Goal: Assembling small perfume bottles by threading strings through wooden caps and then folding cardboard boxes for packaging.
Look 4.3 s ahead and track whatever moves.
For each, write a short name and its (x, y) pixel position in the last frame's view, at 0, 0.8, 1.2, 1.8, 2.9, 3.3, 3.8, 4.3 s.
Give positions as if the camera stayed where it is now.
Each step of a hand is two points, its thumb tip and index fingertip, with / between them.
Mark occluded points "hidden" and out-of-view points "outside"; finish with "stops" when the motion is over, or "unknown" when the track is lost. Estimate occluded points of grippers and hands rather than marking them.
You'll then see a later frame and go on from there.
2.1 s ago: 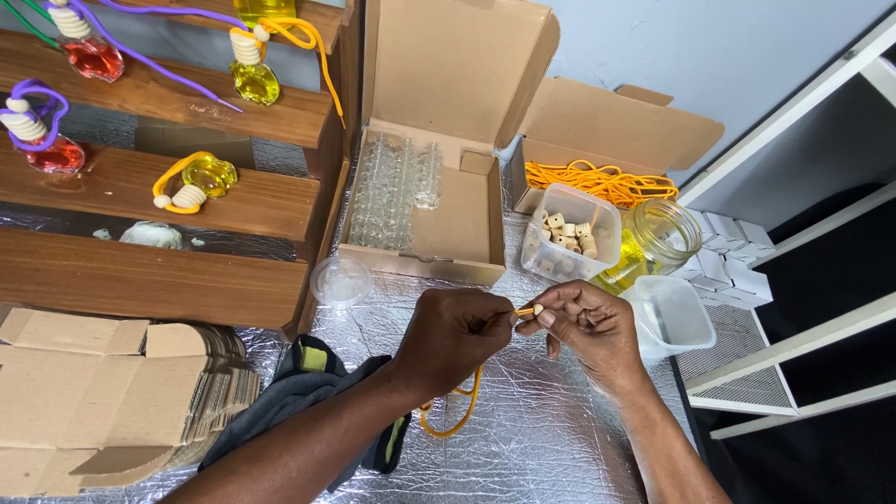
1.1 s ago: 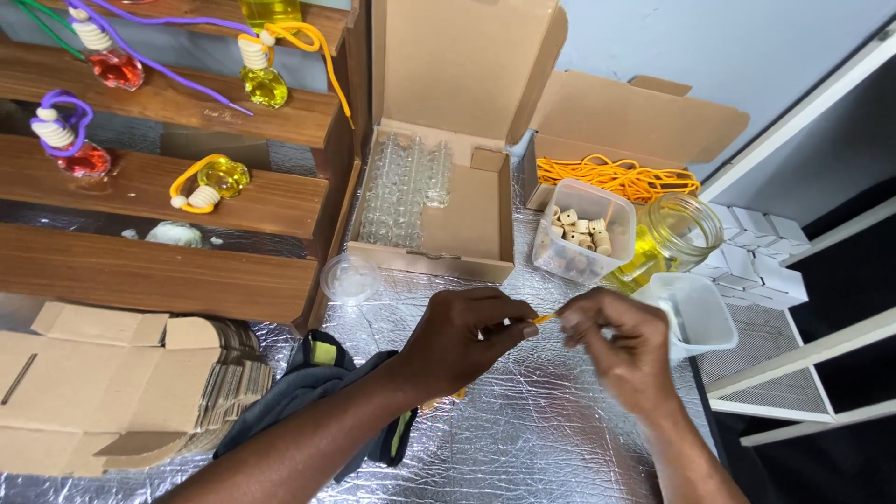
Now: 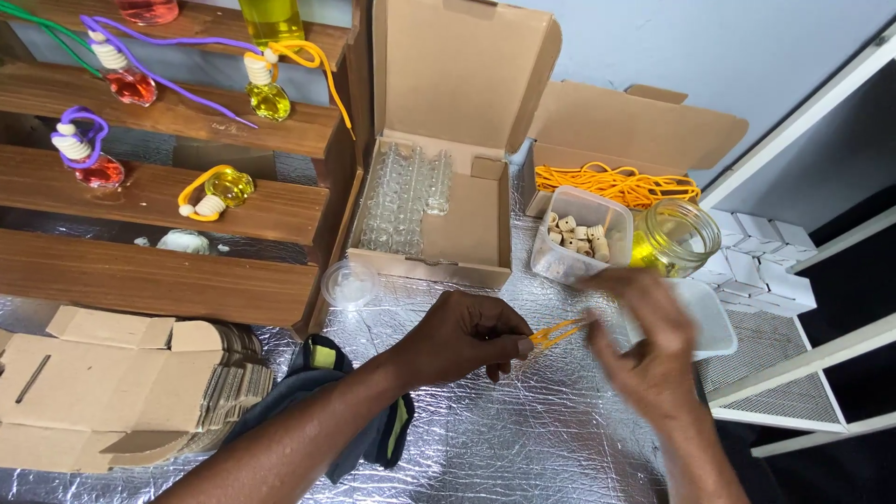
wooden cap with orange cord: (539, 339) (519, 323) (519, 324) (525, 332) (523, 312) (533, 316) (538, 321) (531, 324)
left hand: (529, 347)/(533, 340) (528, 351)/(523, 314) (522, 333)/(520, 329) (522, 337)/(516, 310) (495, 331)/(495, 318) (507, 335)/(511, 319) stops
right hand: (591, 311)/(592, 287) (537, 331)/(529, 310) (540, 328)/(529, 314) (529, 340)/(523, 321) (528, 318)/(514, 304) (537, 320)/(525, 309) (535, 325)/(527, 311) (527, 332)/(519, 308)

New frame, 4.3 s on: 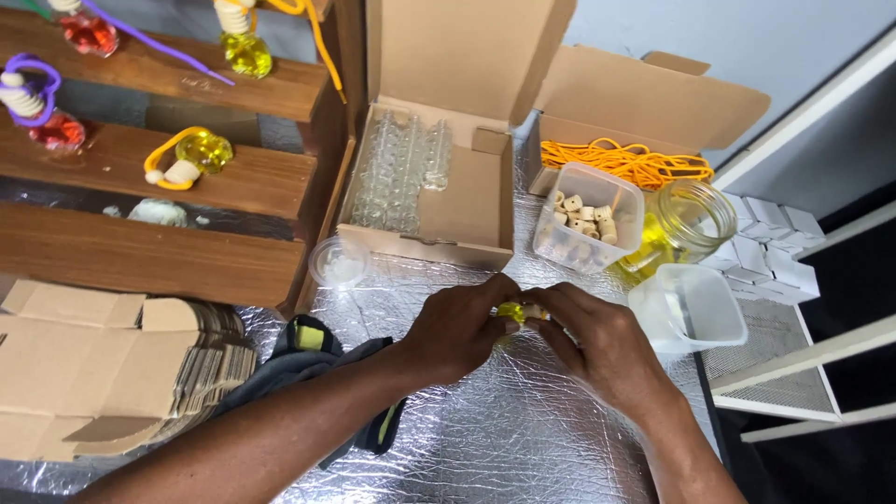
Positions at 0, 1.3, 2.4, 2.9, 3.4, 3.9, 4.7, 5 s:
wooden cap with orange cord: (535, 312) (538, 311) (541, 307) (544, 309) (551, 313) (557, 318) (554, 319) (549, 314)
left hand: (512, 323)/(516, 306) (514, 316)/(518, 313) (516, 313)/(520, 311) (516, 303)/(525, 324) (519, 315)/(522, 320) (521, 314)/(513, 335) (523, 317)/(517, 331) (516, 313)/(515, 326)
right hand: (530, 321)/(522, 296) (537, 315)/(530, 312) (542, 302)/(542, 317) (542, 310)/(530, 306) (543, 306)/(556, 345) (534, 314)/(543, 319) (541, 315)/(547, 329) (537, 322)/(538, 319)

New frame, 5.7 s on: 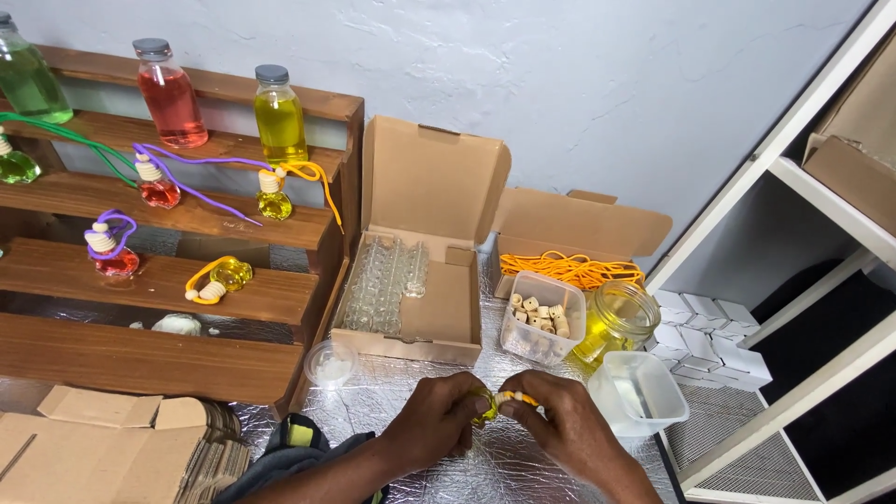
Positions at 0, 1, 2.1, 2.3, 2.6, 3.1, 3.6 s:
small glass bottle of yellow perfume: (484, 407) (483, 402) (482, 394) (485, 408) (493, 423) (494, 412) (486, 398)
wooden cap with orange cord: (511, 398) (522, 405) (497, 381) (500, 392) (520, 414) (508, 397) (496, 381)
left hand: (488, 401)/(488, 415) (481, 396)/(495, 390) (473, 378)/(495, 382) (479, 390)/(496, 392) (492, 413)/(501, 415) (494, 413)/(504, 409) (479, 388)/(490, 380)
right hand: (500, 403)/(501, 403) (502, 390)/(514, 422) (522, 373)/(512, 344) (499, 397)/(501, 380) (498, 403)/(518, 415) (507, 380)/(526, 425) (506, 379)/(497, 384)

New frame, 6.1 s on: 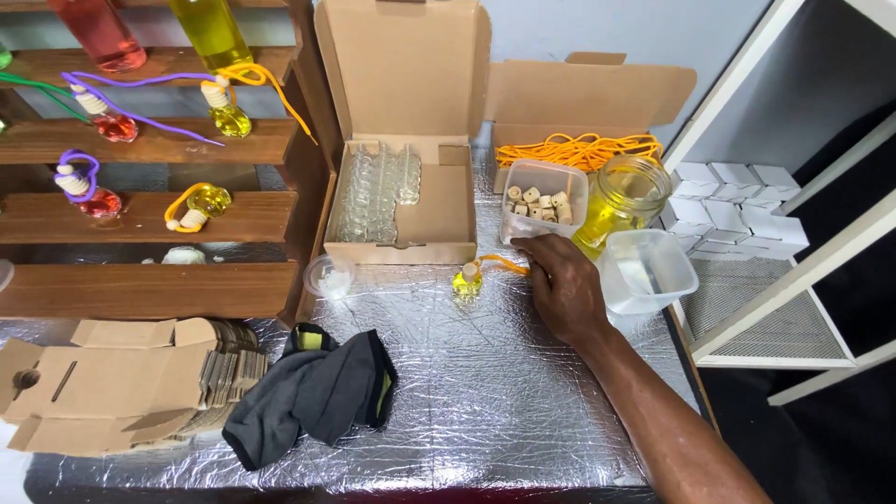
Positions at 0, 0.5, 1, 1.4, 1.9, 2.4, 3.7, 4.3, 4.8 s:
small brown and white folding cardboard box: (112, 384) (112, 384) (112, 384) (112, 384) (112, 384) (112, 384) (112, 384) (70, 381) (273, 331)
right hand: (536, 256)/(512, 242) (537, 254)/(511, 240) (539, 254)/(512, 241) (536, 262)/(512, 250) (540, 258)/(516, 245) (537, 261)/(512, 247) (526, 268)/(503, 249) (523, 271)/(502, 252) (513, 276)/(514, 236)

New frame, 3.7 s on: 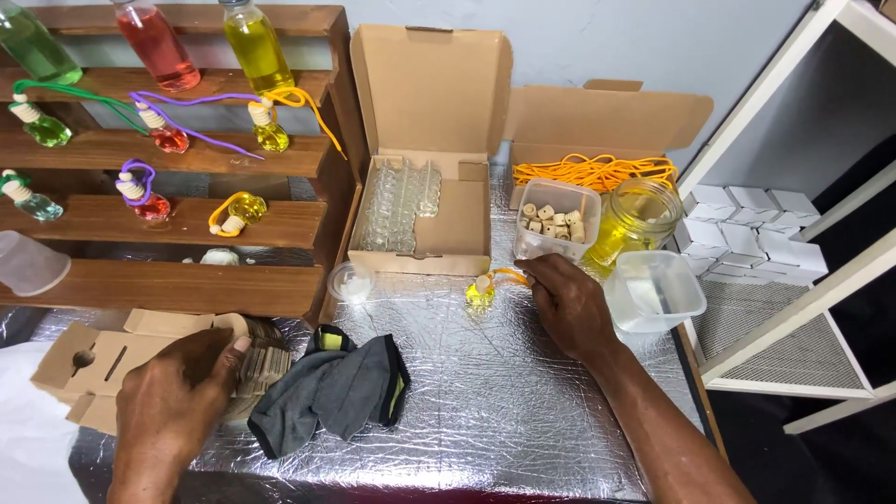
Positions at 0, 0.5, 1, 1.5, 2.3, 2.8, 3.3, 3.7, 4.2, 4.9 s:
small brown and white folding cardboard box: (133, 368) (123, 364) (301, 328) (538, 281) (521, 239) (530, 288) (503, 284) (511, 298) (507, 318) (507, 318)
left hand: (242, 337)/(231, 334) (210, 342)/(211, 352) unknown
right hand: (539, 280)/(518, 262) (537, 283)/(517, 264) (526, 288)/(528, 250) (543, 312)/(556, 275) (625, 253)/(713, 209) (547, 259)/(541, 257) (507, 286)/(552, 220) (572, 270)/(565, 231) (555, 260)/(537, 254) (556, 248)/(532, 239)

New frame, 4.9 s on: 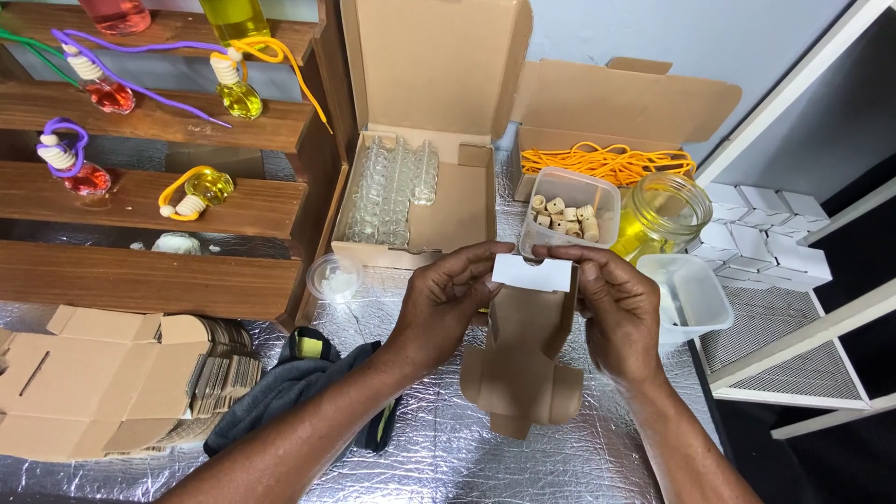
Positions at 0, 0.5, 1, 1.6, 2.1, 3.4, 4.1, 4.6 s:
small brown and white folding cardboard box: (526, 336) (519, 340) (526, 337) (519, 340) (528, 337) (558, 328) (470, 408) (477, 388)
left hand: (501, 278)/(511, 243) (499, 284)/(508, 248) (499, 280)/(510, 243) (497, 290)/(510, 257) (495, 281)/(498, 250) (525, 306)/(507, 234) (434, 389)/(430, 315) (443, 399)/(429, 322)
right hand: (585, 254)/(554, 242) (566, 264)/(542, 253) (552, 271)/(542, 244) (558, 266)/(536, 249) (557, 296)/(550, 236) (568, 282)/(587, 222) (570, 290)/(574, 303) (566, 292)/(564, 293)

